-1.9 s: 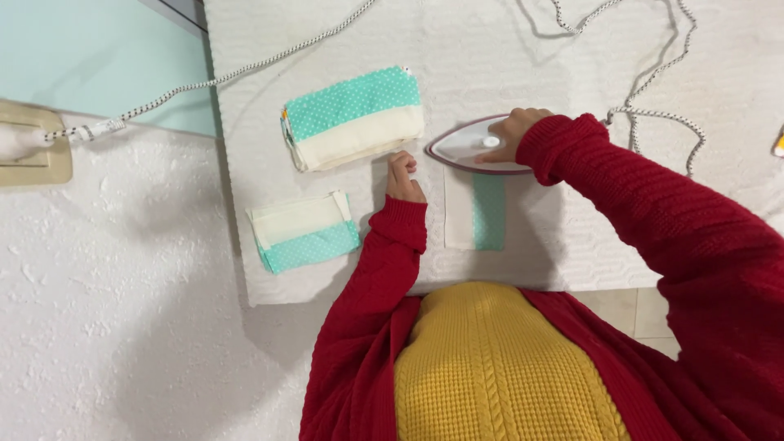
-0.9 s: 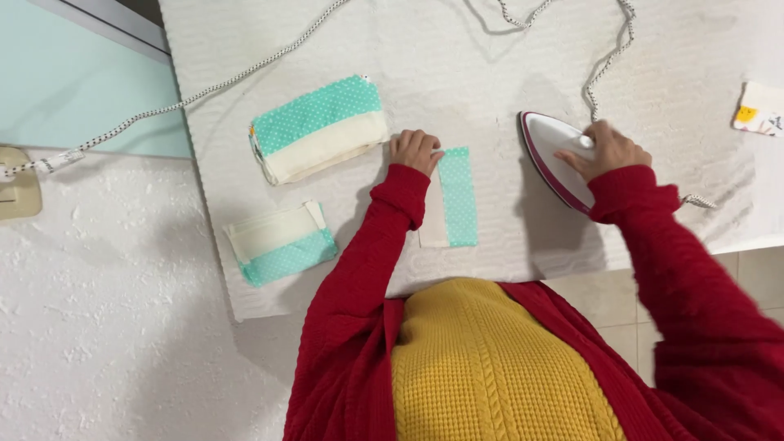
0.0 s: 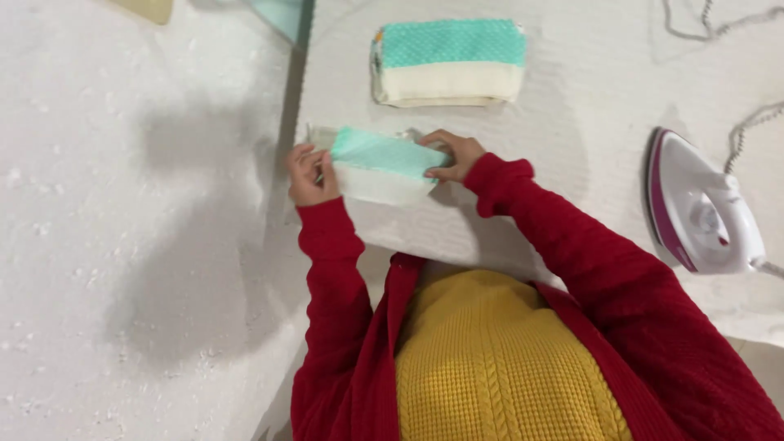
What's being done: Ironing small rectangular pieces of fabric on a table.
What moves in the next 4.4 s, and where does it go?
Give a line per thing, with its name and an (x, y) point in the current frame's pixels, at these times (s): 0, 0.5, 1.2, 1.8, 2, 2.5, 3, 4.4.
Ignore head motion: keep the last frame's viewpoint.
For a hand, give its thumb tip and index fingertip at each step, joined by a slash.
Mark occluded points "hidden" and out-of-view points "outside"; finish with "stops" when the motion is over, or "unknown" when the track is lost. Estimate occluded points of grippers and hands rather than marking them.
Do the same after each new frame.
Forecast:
white and magenta iron: (701, 206) (701, 206) (701, 206) (701, 206) (701, 206) (616, 200) (560, 218) (522, 223)
teal and cream fabric piece: (385, 167) (307, 188) stops
teal and cream fabric piece: (451, 61) (451, 61) (451, 61) (375, 92) (384, 87) (492, 191) (500, 190) (500, 190)
left hand: (331, 156)/(316, 147) (400, 133)/(398, 119) (430, 118)/(420, 107) (395, 99)/(397, 96) (406, 95)/(408, 99) (518, 253)/(517, 249) (456, 184)/(442, 178) (432, 182)/(429, 166)
right hand: (427, 176)/(423, 143) (441, 165)/(447, 145) (471, 187)/(475, 176) (498, 189)/(501, 182) (604, 181)/(628, 169) (605, 207)/(629, 211) (532, 233)/(560, 233) (504, 240)/(534, 239)

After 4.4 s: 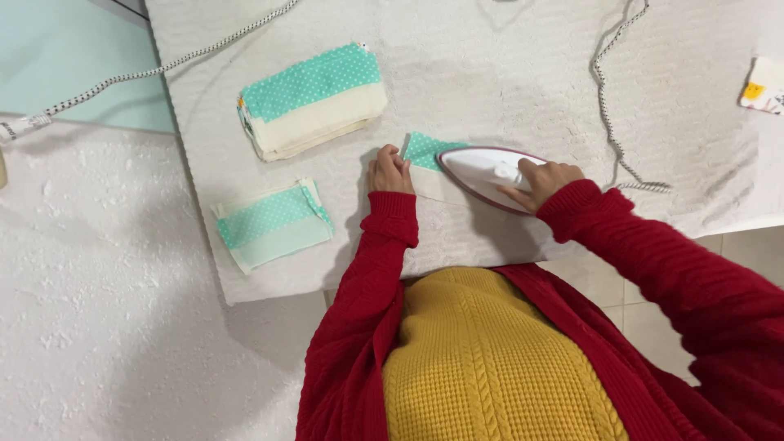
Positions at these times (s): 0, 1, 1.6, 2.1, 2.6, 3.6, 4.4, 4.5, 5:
white and magenta iron: (502, 179) (455, 130) (447, 138) (419, 157) (454, 180) (533, 167) stops
teal and cream fabric piece: (441, 172) (441, 172) (441, 172) (441, 172) (441, 172) (390, 160) (408, 205) (407, 206) (415, 199)
left hand: (406, 162)/(396, 150) (379, 170)/(363, 156) (370, 173)/(357, 163) (337, 155)/(325, 146) (360, 151)/(344, 140) (348, 152)/(337, 132) (386, 162)/(380, 144) (392, 163)/(384, 135) (396, 151)/(393, 147)
right hand: (497, 195)/(531, 182) (436, 152)/(462, 135) (426, 158)/(453, 147) (410, 176)/(438, 161) (455, 191)/(484, 183) (423, 168)/(414, 151) (423, 160)/(422, 136) (421, 162)/(420, 141) (433, 148)/(432, 143)

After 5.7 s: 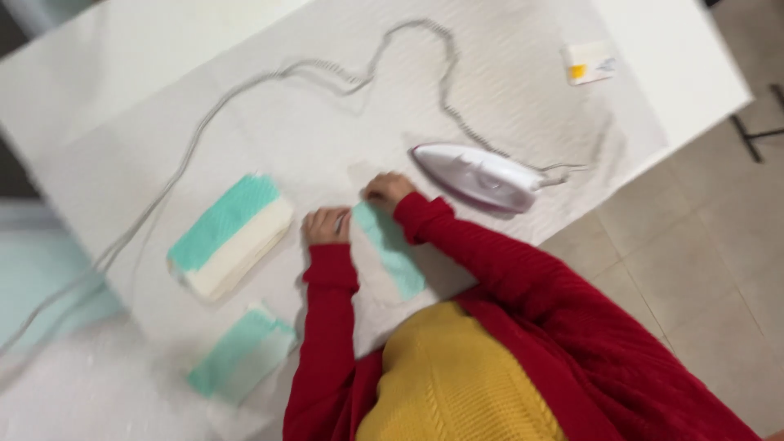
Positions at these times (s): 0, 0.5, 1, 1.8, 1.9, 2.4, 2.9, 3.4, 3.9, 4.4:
teal and cream fabric piece: (382, 251) (371, 261) (368, 260) (357, 265) (357, 265) (357, 265) hidden hidden hidden hidden
left hand: (348, 214)/(347, 212) (343, 221)/(340, 219) (340, 226)/(343, 219) (320, 236)/(314, 218) (312, 243)/(297, 231) (576, 315)/(583, 316) (668, 188)/(680, 198) outside outside outside
right hand: (370, 199)/(367, 195) (371, 206)/(367, 202) (372, 207)/(368, 205) (399, 222)/(383, 213) (424, 232)/(406, 225) (618, 235)/(614, 215) (679, 165)/(670, 150) outside outside outside

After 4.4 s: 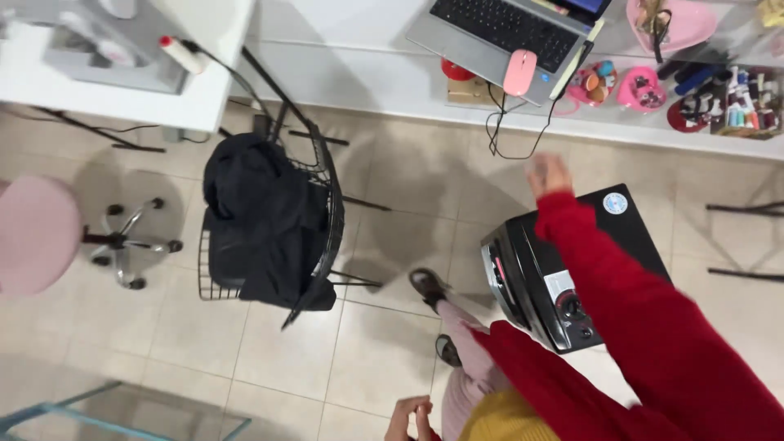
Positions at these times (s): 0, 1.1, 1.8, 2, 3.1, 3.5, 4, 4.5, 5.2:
pink computer mouse: (519, 72) (548, 94) (542, 97) (538, 97) (504, 108) (504, 108) hidden hidden hidden
left hand: (416, 400)/(421, 400) (379, 382)/(384, 383) (376, 382)/(381, 384) (376, 379)/(380, 381) (368, 330)/(375, 330) (438, 388)/(444, 387) outside outside outside
right hand: (528, 166)/(537, 154) (546, 107)/(556, 86) (544, 112)/(551, 93) (542, 113)/(550, 93) (504, 279)/(530, 260) outside outside outside outside

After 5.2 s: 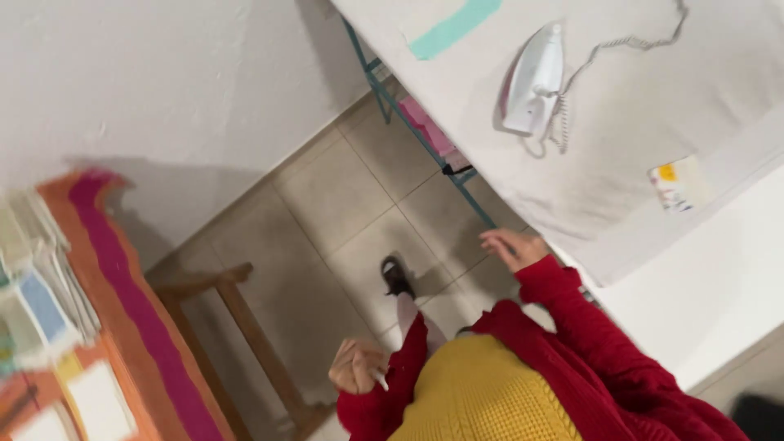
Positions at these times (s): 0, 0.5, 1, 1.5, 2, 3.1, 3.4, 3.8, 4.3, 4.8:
white and magenta iron: (533, 83) (533, 83) (533, 83) (533, 83) (533, 83) (533, 83) (533, 83) (533, 83) (485, 205) (464, 193)
teal and cream fabric piece: (448, 25) (448, 25) (448, 25) (423, 141) (400, 188) (404, 186) (404, 185) (403, 188) (402, 198) (402, 198)
left hand: (359, 342)/(383, 351) (382, 187)/(393, 188) (405, 201)/(395, 195) (393, 217)/(380, 219) (412, 184)/(416, 173) (410, 217)/(425, 191) (409, 216)/(426, 189) (412, 215)/(431, 191) (416, 217)/(434, 192) (410, 201)/(425, 194)
right hand: (497, 235)/(490, 228) (514, 265)/(515, 255) (458, 196)/(460, 186) (437, 228)/(433, 221) (433, 198)/(437, 191) (440, 198)/(439, 189) (439, 199)/(438, 191) (453, 209)/(462, 191) (487, 240)/(516, 249) (461, 237)/(490, 246)

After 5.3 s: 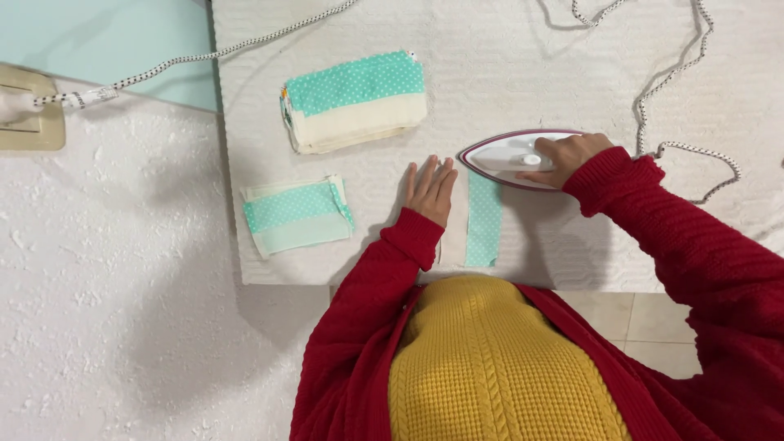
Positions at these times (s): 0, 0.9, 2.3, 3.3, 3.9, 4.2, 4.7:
white and magenta iron: (527, 159) (512, 138) (510, 144) (499, 139) stops
left hand: (442, 187)/(451, 170) (434, 188)/(431, 174) (456, 197)/(452, 196) (447, 193)/(442, 203) stops
right hand: (520, 178)/(542, 153) (502, 156)/(528, 133) (500, 164)/(529, 143) (490, 156)/(515, 137) stops

